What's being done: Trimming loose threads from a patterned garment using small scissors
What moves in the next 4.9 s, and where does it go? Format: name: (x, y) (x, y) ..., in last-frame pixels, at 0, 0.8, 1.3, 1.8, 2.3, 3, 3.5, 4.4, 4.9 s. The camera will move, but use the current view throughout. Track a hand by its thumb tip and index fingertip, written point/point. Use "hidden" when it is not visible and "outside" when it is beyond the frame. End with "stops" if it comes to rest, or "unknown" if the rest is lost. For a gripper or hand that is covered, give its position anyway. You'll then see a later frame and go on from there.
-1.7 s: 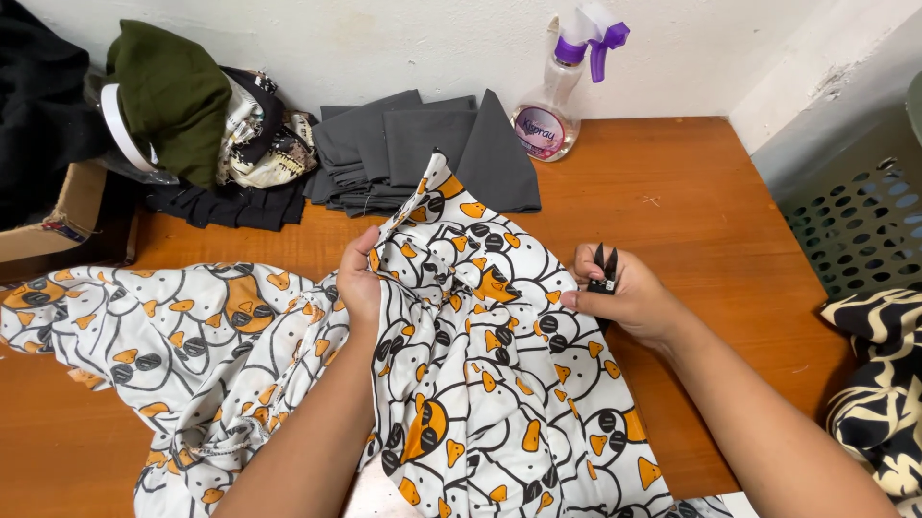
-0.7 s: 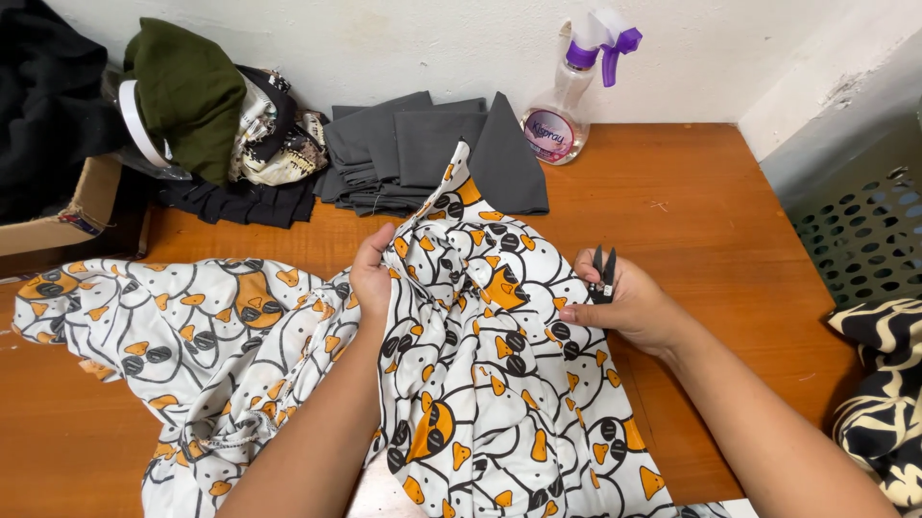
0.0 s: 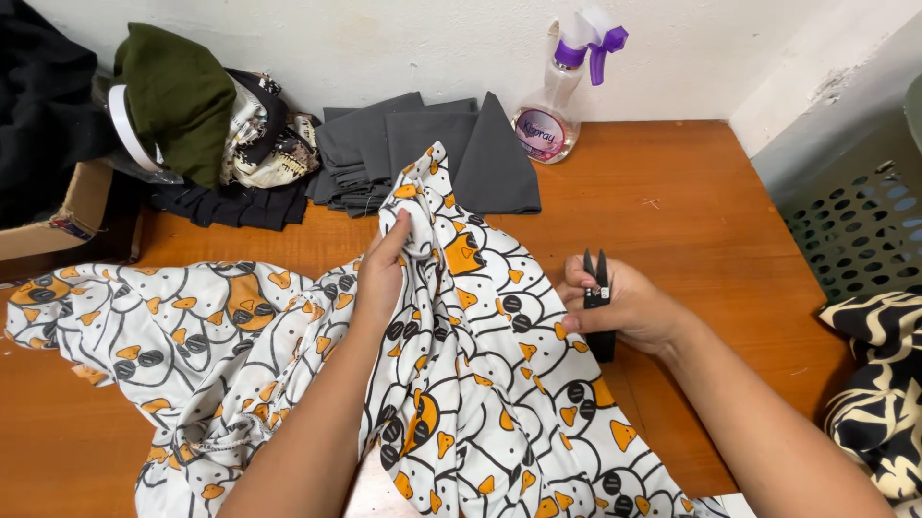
white duck-print garment: (429, 367) (427, 365) (416, 364) (419, 365) (418, 364) (423, 357) (380, 342) (359, 355) (355, 360)
small black thread snips: (598, 299) (588, 303) (607, 298) (625, 269) (653, 237) (627, 270) (547, 331) (593, 291) (541, 332)
left hand: (392, 226)/(395, 216) (375, 228)/(275, 201) (340, 222)/(219, 207) (341, 218)/(225, 206) (328, 199)/(250, 190) (378, 189)/(327, 206) (495, 345)/(493, 301) (493, 364)/(477, 320) (500, 378)/(486, 306)
right hand: (558, 325)/(590, 285) (552, 347)/(586, 308) (559, 334)/(603, 300) (573, 300)/(625, 278) (597, 243)/(640, 246) (574, 264)/(623, 272) (519, 348)/(546, 334) (564, 274)/(587, 294) (504, 326)/(540, 335)

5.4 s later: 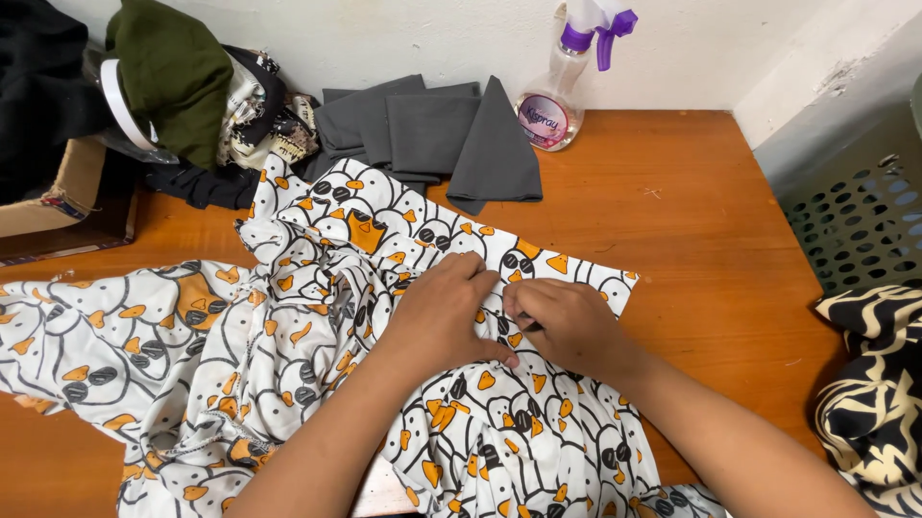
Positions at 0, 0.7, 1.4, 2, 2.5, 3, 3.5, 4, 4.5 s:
white duck-print garment: (360, 348) (354, 338) (328, 331) (343, 328) (331, 319) (328, 321) (334, 326) (338, 333) (338, 336)
small black thread snips: (532, 327) (671, 206) (600, 275) (530, 387) (543, 400) (549, 383) (539, 303) (527, 301) (521, 308)
left hand: (503, 364)/(492, 284) (504, 368)/(481, 258) (454, 302)/(468, 290) (472, 291)/(461, 311) (464, 279)/(465, 290) (467, 276)/(470, 285) (482, 278)/(492, 282) stops
right hand: (516, 304)/(533, 324) (648, 213)/(670, 206) (561, 261)/(563, 254) (498, 387)/(482, 374) (511, 398)/(509, 391) (519, 423)/(510, 377) (518, 303)/(516, 289) (502, 295)/(500, 295) (496, 296)/(494, 297)

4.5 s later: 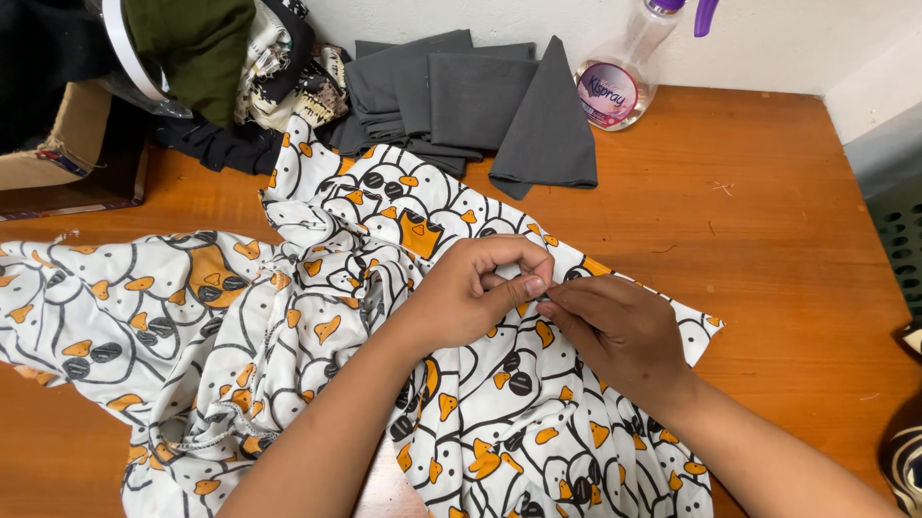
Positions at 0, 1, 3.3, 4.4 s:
white duck-print garment: (367, 334) (366, 336) outside outside
small black thread snips: (579, 318) (578, 320) (755, 389) (736, 348)
left hand: (544, 280)/(556, 284) (546, 281)/(559, 285) outside (293, 493)/outside
right hand: (551, 301)/(548, 302) (549, 299)/(550, 302) (719, 395)/(725, 342) (714, 352)/(718, 303)

